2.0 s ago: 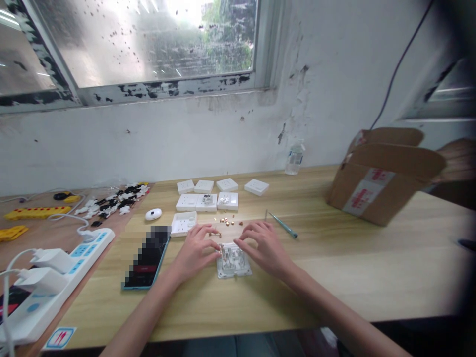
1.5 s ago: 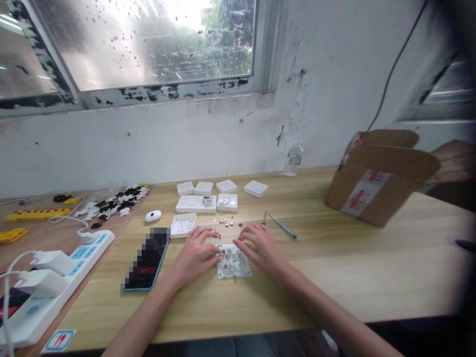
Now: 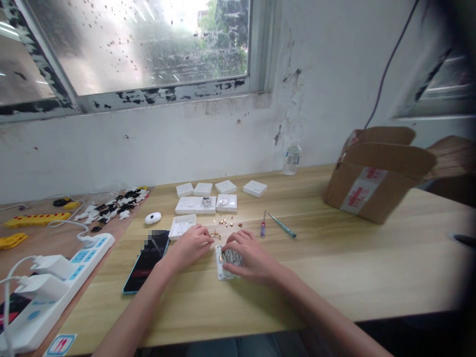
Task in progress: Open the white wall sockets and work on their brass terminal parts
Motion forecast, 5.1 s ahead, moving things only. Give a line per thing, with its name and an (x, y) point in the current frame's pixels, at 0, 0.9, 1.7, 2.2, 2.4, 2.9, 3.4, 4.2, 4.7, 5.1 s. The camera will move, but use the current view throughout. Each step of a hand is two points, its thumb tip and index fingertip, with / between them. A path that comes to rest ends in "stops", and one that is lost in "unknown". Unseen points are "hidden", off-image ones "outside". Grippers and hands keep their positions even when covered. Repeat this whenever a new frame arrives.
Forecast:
screwdriver with red and purple handle: (263, 227) (263, 227) (263, 227) (263, 227) (263, 227) (263, 227) (263, 227) (259, 222) (255, 213) (251, 209)
small brass terminal piece: (213, 239) hidden (215, 247) (220, 250) (221, 250) (221, 251) (221, 253) (223, 256) stops
left hand: (212, 243)/(216, 246) (210, 247)/(211, 248) (213, 249)/(214, 249) (218, 255)/(220, 255) (219, 256)/(222, 256) (220, 254)/(221, 256) (220, 253)/(221, 255) (220, 258)/(220, 259) stops
right hand: (226, 266)/(223, 253) (226, 268)/(222, 253) (224, 263)/(221, 250) (225, 264)/(221, 250) (225, 264)/(222, 250) (225, 265)/(223, 253) (224, 265)/(222, 251) (263, 226)/(260, 224) (265, 205)/(261, 204) (259, 203)/(255, 202)

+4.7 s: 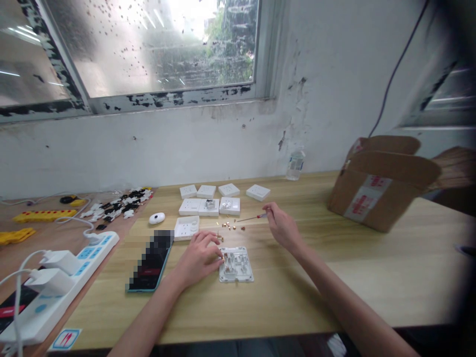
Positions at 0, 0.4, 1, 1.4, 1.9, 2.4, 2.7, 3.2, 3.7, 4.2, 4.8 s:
screwdriver with red and purple handle: (260, 216) (255, 213) (241, 227) (238, 232) (231, 231) (234, 230) (236, 232) (233, 234) (229, 236) (220, 236) (221, 237)
left hand: (222, 260)/(222, 259) (223, 261)/(222, 260) (218, 248)/(217, 239) (214, 244)/(215, 245) (218, 249)/(218, 251) (222, 252)/(222, 253) (224, 259)/(226, 253) (223, 262)/(224, 259) stops
right hand: (268, 209)/(264, 208) (262, 207)/(258, 206) (249, 217)/(245, 219) (247, 224)/(243, 227) (232, 225)/(233, 225) (238, 226)/(236, 210) (239, 230)/(236, 215) (236, 232)/(234, 217) (232, 234)/(227, 221) (220, 229)/(213, 225) (218, 233)/(210, 221)

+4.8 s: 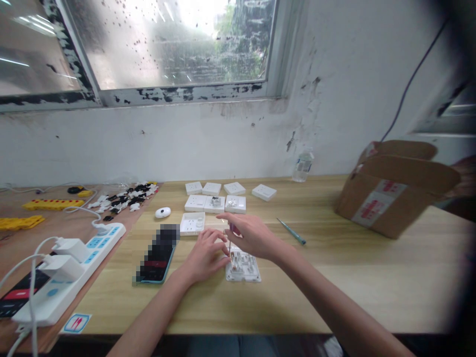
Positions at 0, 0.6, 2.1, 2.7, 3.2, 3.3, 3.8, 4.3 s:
right hand: (227, 231)/(218, 218) (226, 230)/(217, 218) (227, 233)/(215, 220) (227, 233)/(216, 219) (228, 232)/(217, 220) (227, 234)/(216, 220) (227, 233)/(221, 229) (226, 233)/(220, 227)

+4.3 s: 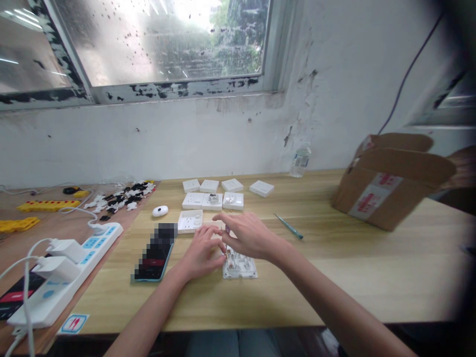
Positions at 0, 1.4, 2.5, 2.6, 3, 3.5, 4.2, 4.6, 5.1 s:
screwdriver with red and purple handle: (227, 238) (248, 240) (228, 235) (228, 234) (229, 233) (231, 233) (234, 238) (263, 224) (260, 223)
left hand: (224, 256)/(226, 254) (226, 255)/(228, 255) (226, 255)/(228, 255) (226, 255)/(227, 255) (226, 254)/(228, 254) (227, 255)/(228, 254) (227, 255)/(227, 254) (222, 254)/(222, 254) (212, 237)/(216, 234)
right hand: (223, 230)/(217, 224) (255, 237)/(252, 237) (225, 228)/(216, 220) (225, 227)/(217, 220) (230, 230)/(217, 215) (231, 229)/(222, 210) (238, 230)/(226, 213) (267, 226)/(262, 227) (265, 227)/(260, 226)

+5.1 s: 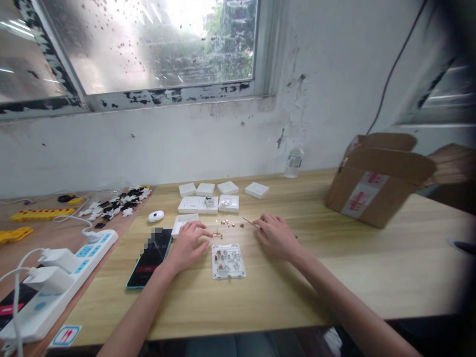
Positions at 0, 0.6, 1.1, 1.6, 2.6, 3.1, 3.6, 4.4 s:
screwdriver with red and purple handle: (254, 224) (260, 227) (266, 230) stops
small dark copper terminal clamp: (242, 226) (242, 227) (224, 236) (226, 235) hidden hidden hidden hidden
left hand: (207, 240)/(211, 237) (213, 235)/(213, 237) (217, 236)/(216, 238) (216, 237)/(217, 241) (210, 237)/(210, 238) stops
right hand: (260, 228)/(255, 227) (245, 226)/(244, 229) (229, 237)/(228, 239) (231, 235)/(230, 235) (244, 228)/(243, 227) (244, 228)/(243, 228) (243, 224)/(241, 223) (224, 222)/(223, 225)

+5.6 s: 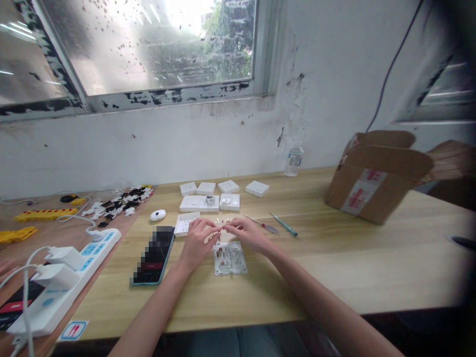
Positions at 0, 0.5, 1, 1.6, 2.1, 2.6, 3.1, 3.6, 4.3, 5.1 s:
open white wall socket base: (230, 259) (230, 259) (232, 260) (232, 268) stops
left hand: (219, 233)/(222, 230) (225, 237)/(227, 235) (226, 240)/(227, 235) (226, 242)/(225, 239) (226, 240)/(227, 240) (225, 237)/(225, 238) (223, 235)/(224, 238) (225, 239)/(223, 239) (225, 238)/(227, 242) (222, 238)/(222, 238)
right hand: (225, 226)/(221, 232) (242, 220)/(239, 218) (229, 219)/(227, 218) (228, 219)/(227, 223) (230, 218)/(228, 218) (232, 219)/(231, 222) (236, 220)/(234, 220) (234, 220)/(234, 223) (233, 238)/(233, 238) (230, 238)/(229, 239)

